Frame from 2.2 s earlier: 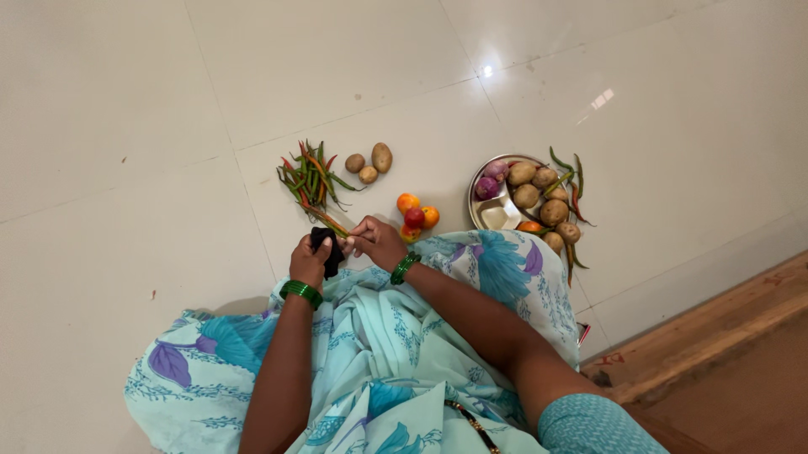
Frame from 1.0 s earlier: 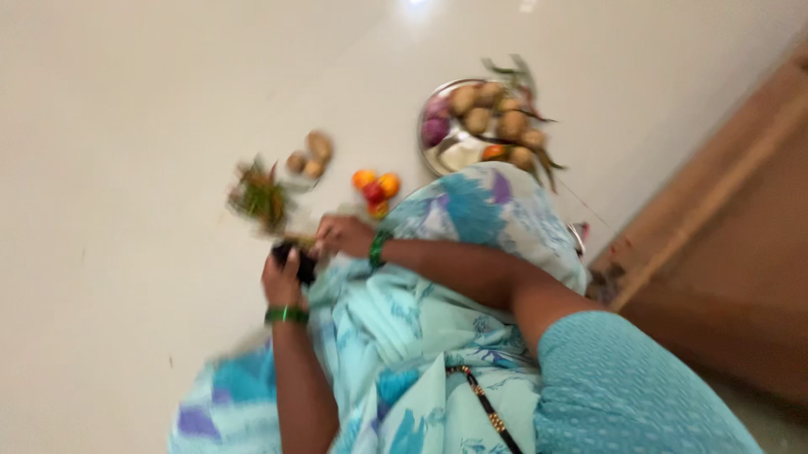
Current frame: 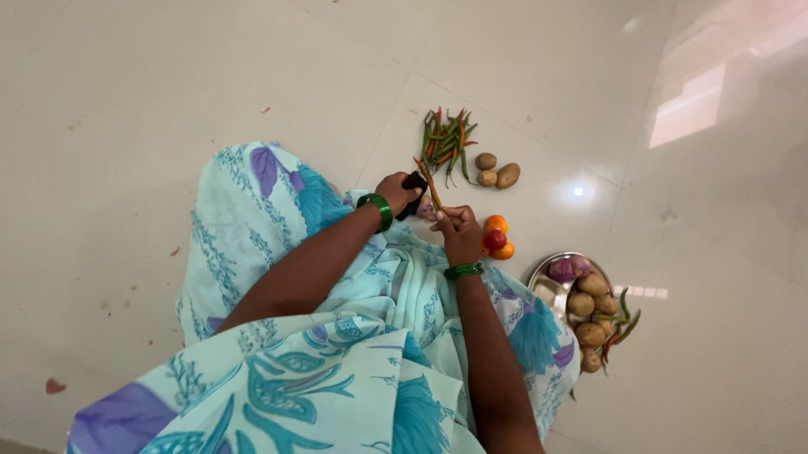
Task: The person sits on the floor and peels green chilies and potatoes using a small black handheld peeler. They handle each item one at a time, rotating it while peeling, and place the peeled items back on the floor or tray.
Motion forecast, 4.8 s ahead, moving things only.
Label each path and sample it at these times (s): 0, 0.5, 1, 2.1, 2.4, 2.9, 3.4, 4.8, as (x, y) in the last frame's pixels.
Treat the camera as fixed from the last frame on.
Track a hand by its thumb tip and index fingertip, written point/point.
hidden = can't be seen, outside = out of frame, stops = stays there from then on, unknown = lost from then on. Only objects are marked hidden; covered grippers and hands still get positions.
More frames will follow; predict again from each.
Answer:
small black cloth: (412, 193) (412, 176) (403, 179) (378, 184) (380, 188) (390, 184) (410, 181) (453, 194)
orange-green chili: (431, 185) (449, 140) (437, 127) hidden hidden hidden hidden hidden
round brown potato: (581, 304) (581, 304) (581, 304) (581, 304) (595, 240) (594, 240) (509, 187) (462, 189)
left hand: (419, 190)/(411, 189) (418, 169)/(414, 167) (409, 171)/(404, 167) (392, 181)/(379, 170) (382, 173)/(386, 177) (381, 162)/(391, 170) (407, 170)/(411, 164) (458, 205)/(453, 174)
right hand: (441, 214)/(444, 213) (458, 173)/(460, 173) (441, 143)/(442, 144) (616, 242)/(621, 237) (594, 233)/(611, 232) (580, 239)/(624, 231) (494, 200)/(524, 181) (450, 196)/(472, 176)

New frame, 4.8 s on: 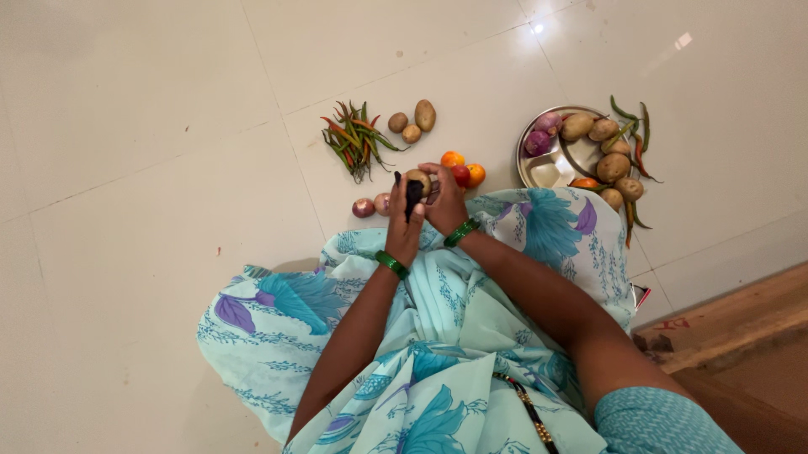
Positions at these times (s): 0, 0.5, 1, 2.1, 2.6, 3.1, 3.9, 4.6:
small black cloth: (412, 195) (401, 196) (409, 200) (408, 201) (402, 199) (388, 200) (423, 210) (416, 215)
round brown potato: (418, 184) (411, 198) (416, 195) (417, 192) (412, 202) (404, 213) (428, 186) (418, 196)
left hand: (420, 204)/(402, 176) (404, 199)/(396, 176) (412, 203)/(403, 177) (414, 205)/(403, 179) (407, 202)/(396, 177) (377, 194)/(376, 180) (411, 211)/(422, 200) (400, 211)/(412, 209)
right hand: (412, 197)/(421, 167) (410, 215)/(411, 181) (412, 210)/(414, 177) (413, 211)/(422, 177) (410, 219)/(415, 186) (404, 235)/(407, 195) (420, 203)/(437, 172) (413, 214)/(424, 179)

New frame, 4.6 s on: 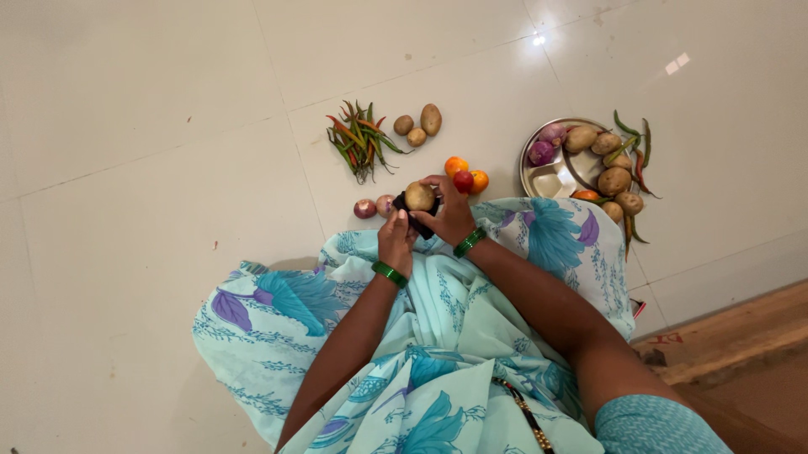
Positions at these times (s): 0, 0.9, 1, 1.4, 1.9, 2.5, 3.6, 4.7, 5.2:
small black cloth: (415, 216) (395, 204) (397, 204) (418, 220) (401, 211) (395, 204) (397, 206) (397, 206) (415, 206)
round brown potato: (419, 197) (410, 214) (412, 212) (424, 195) (416, 205) (410, 215) (413, 214) (412, 213) (428, 196)
left hand: (400, 211)/(411, 210) (388, 205)/(391, 191) (390, 207)/(394, 193) (408, 211)/(409, 198) (398, 208)/(403, 199) (390, 206)/(391, 195) (392, 207)/(398, 197) (393, 207)/(396, 195) (414, 216)/(406, 195)
right hand: (413, 215)/(426, 180) (408, 235)/(411, 199) (409, 232)/(414, 196) (418, 216)/(428, 181) (412, 227)/(418, 190) (410, 236)/(412, 200) (410, 235)/(414, 199) (411, 235)/(414, 199) (419, 215)/(432, 183)

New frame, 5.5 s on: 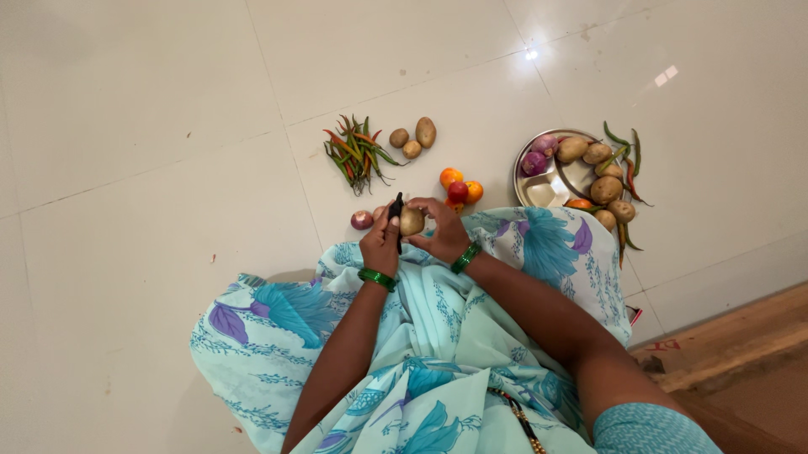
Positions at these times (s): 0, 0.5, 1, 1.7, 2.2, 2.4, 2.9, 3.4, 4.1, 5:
small black cloth: (395, 214) (414, 212) (415, 213) (409, 213) (409, 213) (415, 215) stops
round brown potato: (410, 221) (425, 209) (427, 208) (422, 218) (422, 218) (427, 213) (424, 216) (425, 211) stops
left hand: (396, 217)/(390, 201) (414, 224)/(406, 203) (417, 225)/(409, 205) (412, 222)/(404, 203) (413, 222)/(405, 203) (420, 227)/(410, 201) (412, 224)/(408, 205) stops
right hand: (405, 241)/(413, 205) (417, 227)/(429, 194) (418, 226)/(430, 194) (416, 236)/(422, 202) (414, 236)/(424, 202) (417, 229)/(428, 197) (416, 235)/(427, 196) (419, 232)/(431, 194) stops

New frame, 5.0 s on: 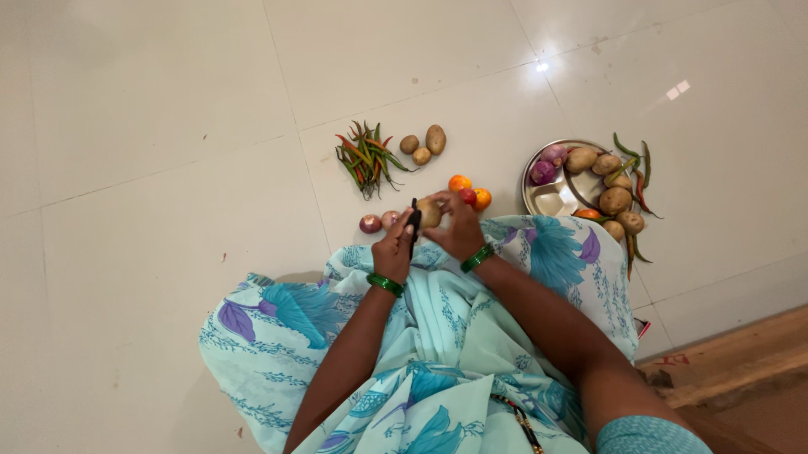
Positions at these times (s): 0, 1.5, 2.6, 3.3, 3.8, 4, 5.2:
small black cloth: (414, 221) (413, 230) (421, 220) (421, 223) (405, 232) (405, 237) (403, 238)
round brown potato: (428, 213) (424, 216) (429, 217) (428, 228) (433, 217) (436, 209) (476, 202)
left hand: (412, 226)/(408, 210) (409, 223)/(405, 206) (422, 230)/(420, 207) (421, 232)/(418, 210) (403, 229)/(397, 217) (397, 230)/(393, 226) (400, 218)/(402, 215)
right hand: (420, 231)/(434, 197) (433, 214)/(434, 206) (432, 215)/(428, 206) (433, 212)/(420, 216) (446, 202)/(428, 208) (444, 208)/(439, 190) (467, 219)/(477, 186)

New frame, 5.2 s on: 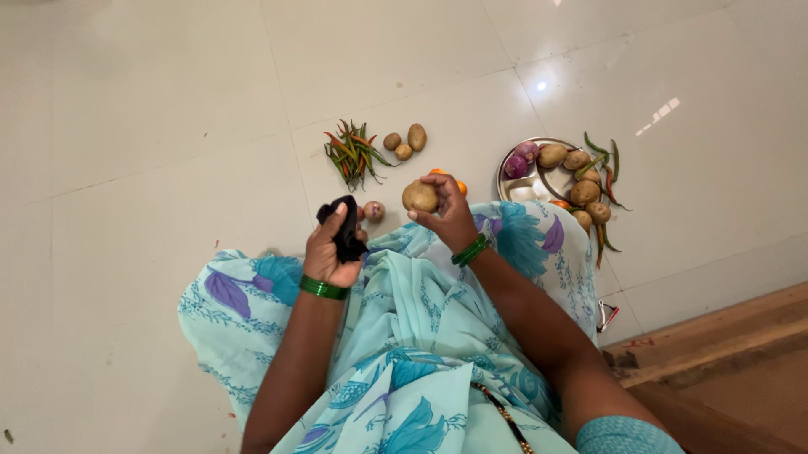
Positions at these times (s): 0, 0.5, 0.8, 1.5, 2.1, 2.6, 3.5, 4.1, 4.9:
small black cloth: (345, 228) (393, 147) (385, 169) (358, 188) (348, 195) (342, 197) (338, 200) (328, 176) (331, 176)
round brown potato: (420, 197) (439, 173) (424, 163) (372, 166) (363, 172) (360, 176) (333, 191) (329, 165) (333, 167)
left hand: (342, 208)/(346, 206) (361, 125)/(379, 107) (386, 158)/(377, 142) (348, 174)/(357, 173) (336, 178)/(345, 176) (332, 181)/(339, 179) (339, 180)/(349, 178) (313, 158)/(323, 148) (316, 160)/(334, 153)
right hand: (411, 213)/(423, 181) (429, 187)/(448, 156) (415, 176)/(432, 150) (363, 180)/(377, 151) (355, 190)/(367, 158) (353, 193)/(366, 159) (325, 210)/(339, 176) (326, 183)/(330, 149) (332, 188)/(335, 150)

